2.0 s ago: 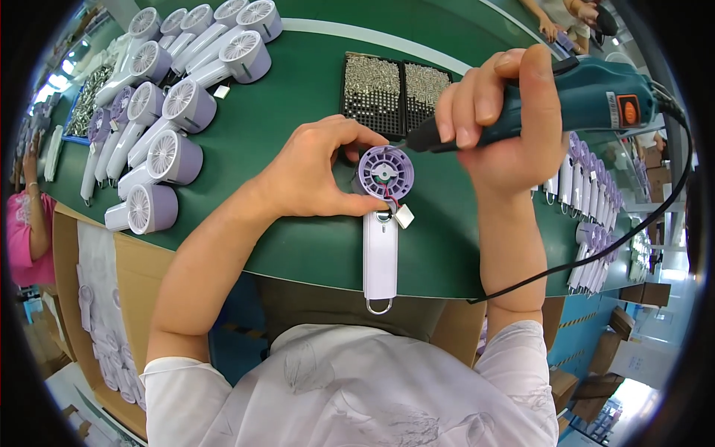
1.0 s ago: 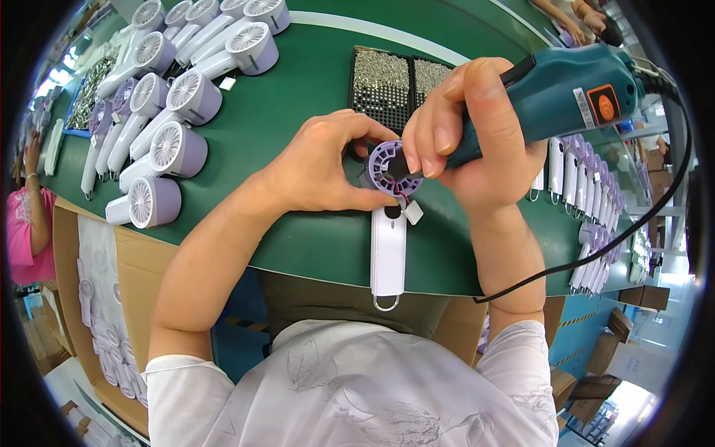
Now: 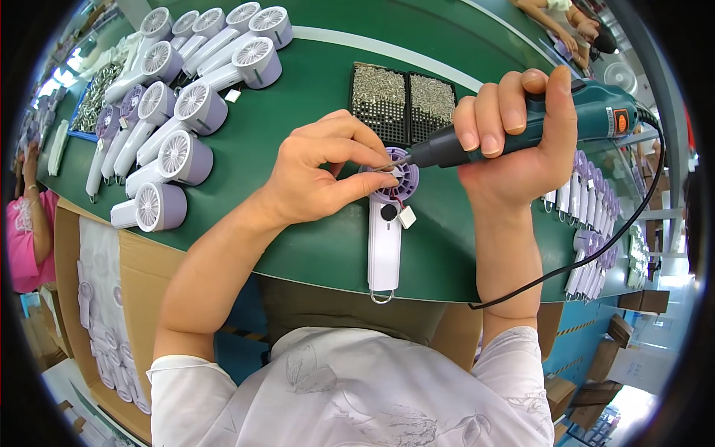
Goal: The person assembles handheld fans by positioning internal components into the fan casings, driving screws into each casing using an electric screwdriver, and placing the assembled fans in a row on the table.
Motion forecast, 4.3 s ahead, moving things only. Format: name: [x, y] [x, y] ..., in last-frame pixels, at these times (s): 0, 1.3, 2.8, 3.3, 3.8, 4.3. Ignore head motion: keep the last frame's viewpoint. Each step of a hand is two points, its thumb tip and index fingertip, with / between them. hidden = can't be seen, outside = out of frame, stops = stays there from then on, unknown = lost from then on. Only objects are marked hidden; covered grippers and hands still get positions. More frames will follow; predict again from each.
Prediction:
teal electric screwdriver: [536, 126] hidden [464, 105] [592, 121] [541, 92] [531, 92]
left hand: [384, 184]/[386, 167] [383, 207]/[397, 131] [380, 187]/[378, 161] [383, 207]/[394, 151] [381, 208]/[396, 146] [382, 208]/[397, 144]

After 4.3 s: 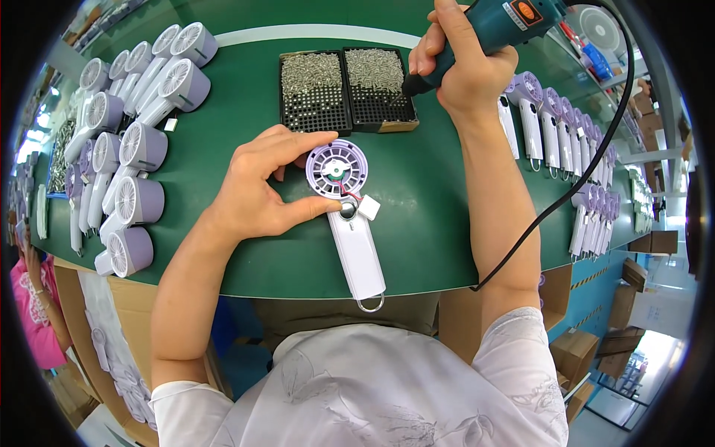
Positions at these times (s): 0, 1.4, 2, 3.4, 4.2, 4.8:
teal electric screwdriver: [480, 36] [507, 80] [484, 91] hidden [498, 102] [493, 98]
left hand: [333, 206]/[334, 132] [337, 205]/[331, 142] [338, 205]/[332, 142] [326, 163]/[315, 155] [333, 189]/[324, 129] [341, 203]/[337, 141]
right hand: outside/[439, 18] [492, 26]/[421, 34] [403, 54]/[371, 67] unknown

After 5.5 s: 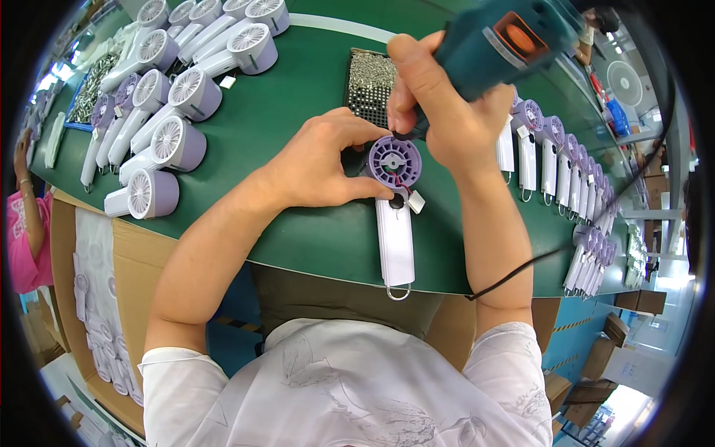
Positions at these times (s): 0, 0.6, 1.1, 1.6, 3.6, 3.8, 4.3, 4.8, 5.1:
teal electric screwdriver: [480, 61] [498, 41] [481, 43] [470, 44] [470, 70] [456, 74] [480, 67] [397, 220] [431, 225]
white and purple handheld fan: [394, 209] [395, 208] [396, 210] [395, 211] [377, 202] [372, 197] [356, 188] [385, 174] [424, 185]
left hand: [384, 196]/[389, 145] [386, 195]/[390, 143] [384, 196]/[388, 147] [384, 196]/[387, 144] [363, 187]/[358, 137] [361, 183]/[354, 134] [349, 178]/[351, 134] [369, 173]/[354, 143] [365, 175]/[374, 140]
right hand: [398, 47]/[406, 68] [440, 29]/[435, 40] [448, 9]/[436, 19] [432, 7]/[430, 27] [399, 88]/[410, 104] [393, 90]/[399, 101] [413, 110]/[413, 106] [400, 236]/[421, 220] [439, 247]/[457, 227]

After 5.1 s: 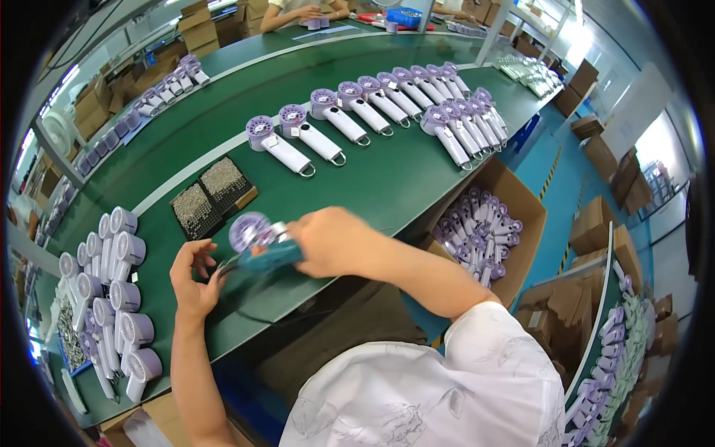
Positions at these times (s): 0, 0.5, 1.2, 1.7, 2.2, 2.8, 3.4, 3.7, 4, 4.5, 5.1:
teal electric screwdriver: [285, 253] [430, 144] [430, 130] [417, 166] [242, 283] [249, 253] [186, 148] [186, 159] [184, 163] [184, 165] [182, 178]
white and purple handheld fan: [268, 235] [422, 134] [424, 145] stops
white and purple handheld fan: [141, 372] [141, 372] [139, 377] [146, 376] [157, 279] [182, 255] [170, 243] [174, 244] stops
left hand: [227, 265]/[209, 245] [241, 274]/[226, 261] [139, 398]/[121, 378] [156, 393]/[136, 382] [181, 298]/[163, 279] [196, 270]/[204, 261] [179, 244]/[190, 254] stops
right hand: [305, 258]/[303, 235] [431, 157]/[445, 152] [432, 132]/[430, 112] [372, 169]/[361, 151] [236, 339]/[222, 298] [237, 290]/[236, 274] [158, 155]/[164, 167] [167, 163]/[166, 174] [169, 168]/[166, 180] [168, 177]/[167, 186] [160, 196]/[164, 200]

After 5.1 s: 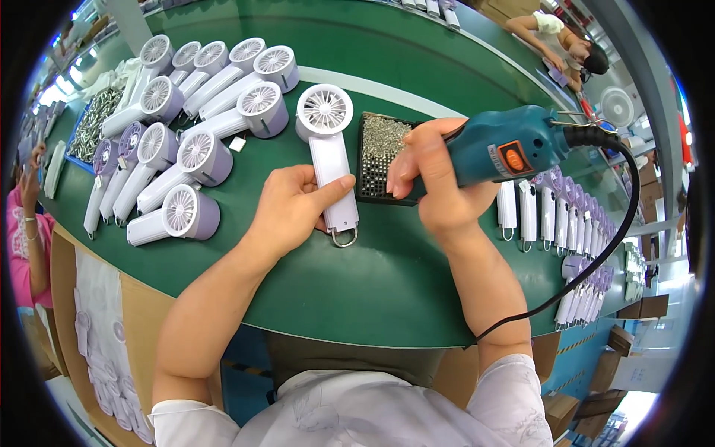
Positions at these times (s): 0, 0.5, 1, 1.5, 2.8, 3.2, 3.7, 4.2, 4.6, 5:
teal electric screwdriver: [480, 154] [503, 209] [487, 228] [466, 258] [434, 218] [432, 208] [439, 205] [550, 206] [535, 138] [504, 131]
white and purple handheld fan: [330, 154] [329, 150] [330, 151] [342, 149] [359, 279] [375, 289] [378, 283] [391, 290] [386, 279] [388, 279]
left hand: [351, 178]/[338, 191] [351, 173]/[341, 190] [353, 173]/[343, 193] [365, 177]/[351, 187] [342, 298]/[325, 290] [368, 273]/[381, 216] [373, 272]/[389, 204] [390, 277]/[398, 221] [386, 265]/[389, 209] [389, 266]/[386, 213]
right hand: [426, 129]/[419, 134] [535, 178]/[462, 169] [497, 210]/[428, 195] [392, 245]/[401, 234] [401, 237]/[401, 229] [403, 232]/[415, 242] [410, 237]/[420, 238] [535, 184]/[510, 192] [521, 98]/[496, 98] [494, 96]/[468, 98]

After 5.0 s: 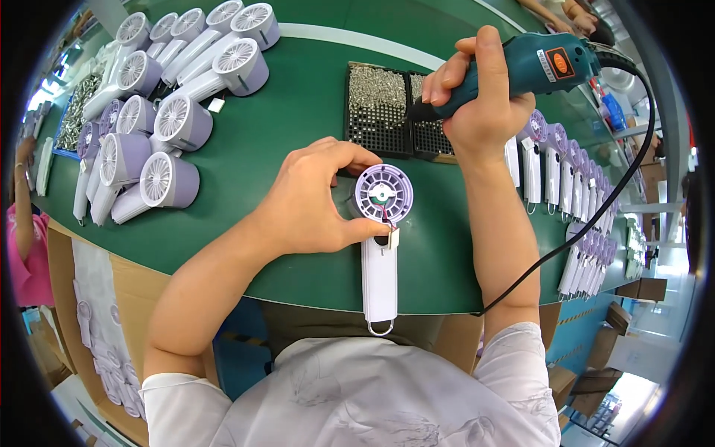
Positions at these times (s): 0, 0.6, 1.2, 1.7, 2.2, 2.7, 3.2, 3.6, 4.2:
teal electric screwdriver: [505, 76] [500, 75] [534, 100] [547, 149] [533, 133] [498, 114] [494, 117] [484, 153] [623, 154]
right hand: [491, 38]/[462, 40] [482, 41]/[457, 45] [545, 62]/[494, 51] [571, 91]/[470, 100] [562, 78]/[493, 86] [529, 57]/[486, 68] [518, 60]/[472, 73] [389, 145]/[380, 153] [628, 118]/[592, 103]

